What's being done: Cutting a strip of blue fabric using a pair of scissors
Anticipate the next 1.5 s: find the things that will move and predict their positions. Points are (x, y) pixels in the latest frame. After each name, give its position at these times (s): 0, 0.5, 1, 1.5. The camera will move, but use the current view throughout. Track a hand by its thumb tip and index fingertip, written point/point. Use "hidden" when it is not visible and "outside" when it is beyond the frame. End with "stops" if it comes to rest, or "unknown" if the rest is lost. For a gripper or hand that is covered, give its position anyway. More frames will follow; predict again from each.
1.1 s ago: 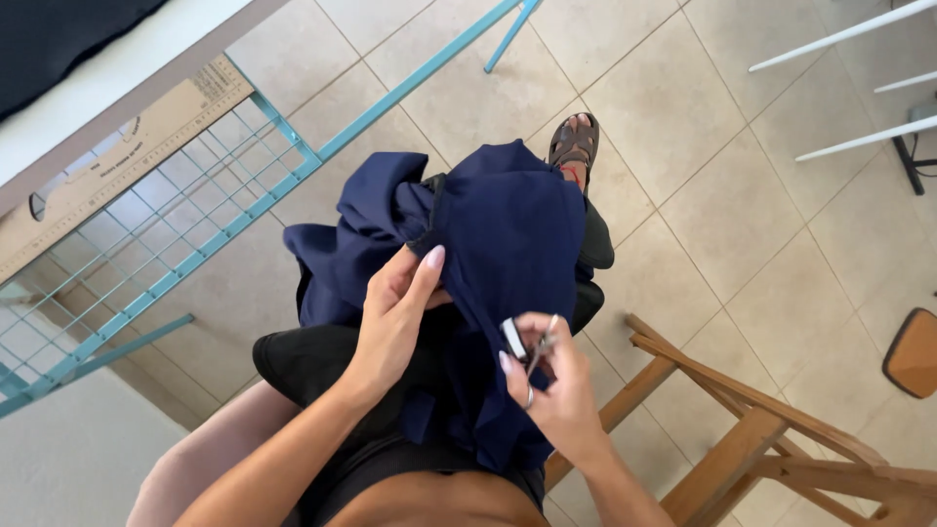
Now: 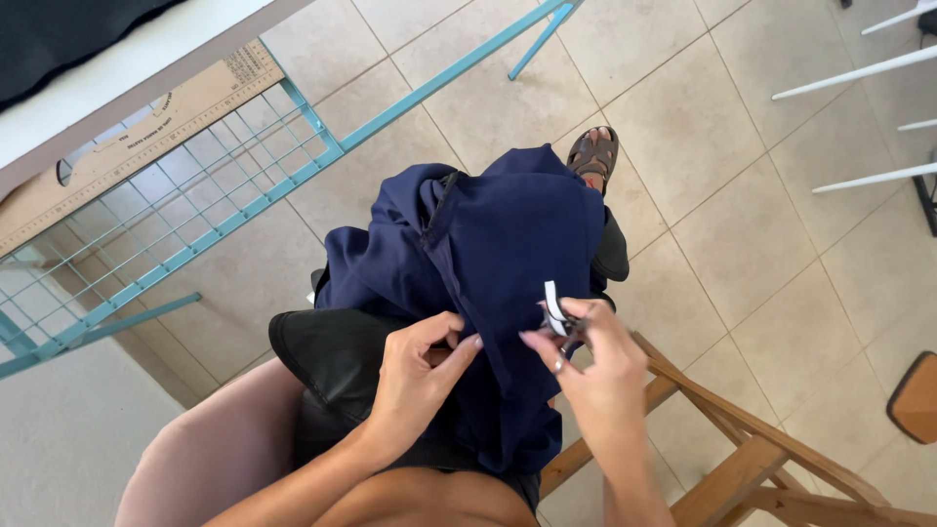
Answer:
small metal scissors: (564, 334) (521, 405) (559, 371) (581, 312)
small white label strip: (553, 306) (514, 446) hidden hidden
left hand: (478, 336)/(456, 357) (479, 354)/(455, 371) (483, 321)/(472, 332) (489, 327)/(488, 329)
right hand: (524, 338)/(553, 312) (491, 424)/(514, 389) (519, 357)/(540, 355) (536, 311)/(554, 309)

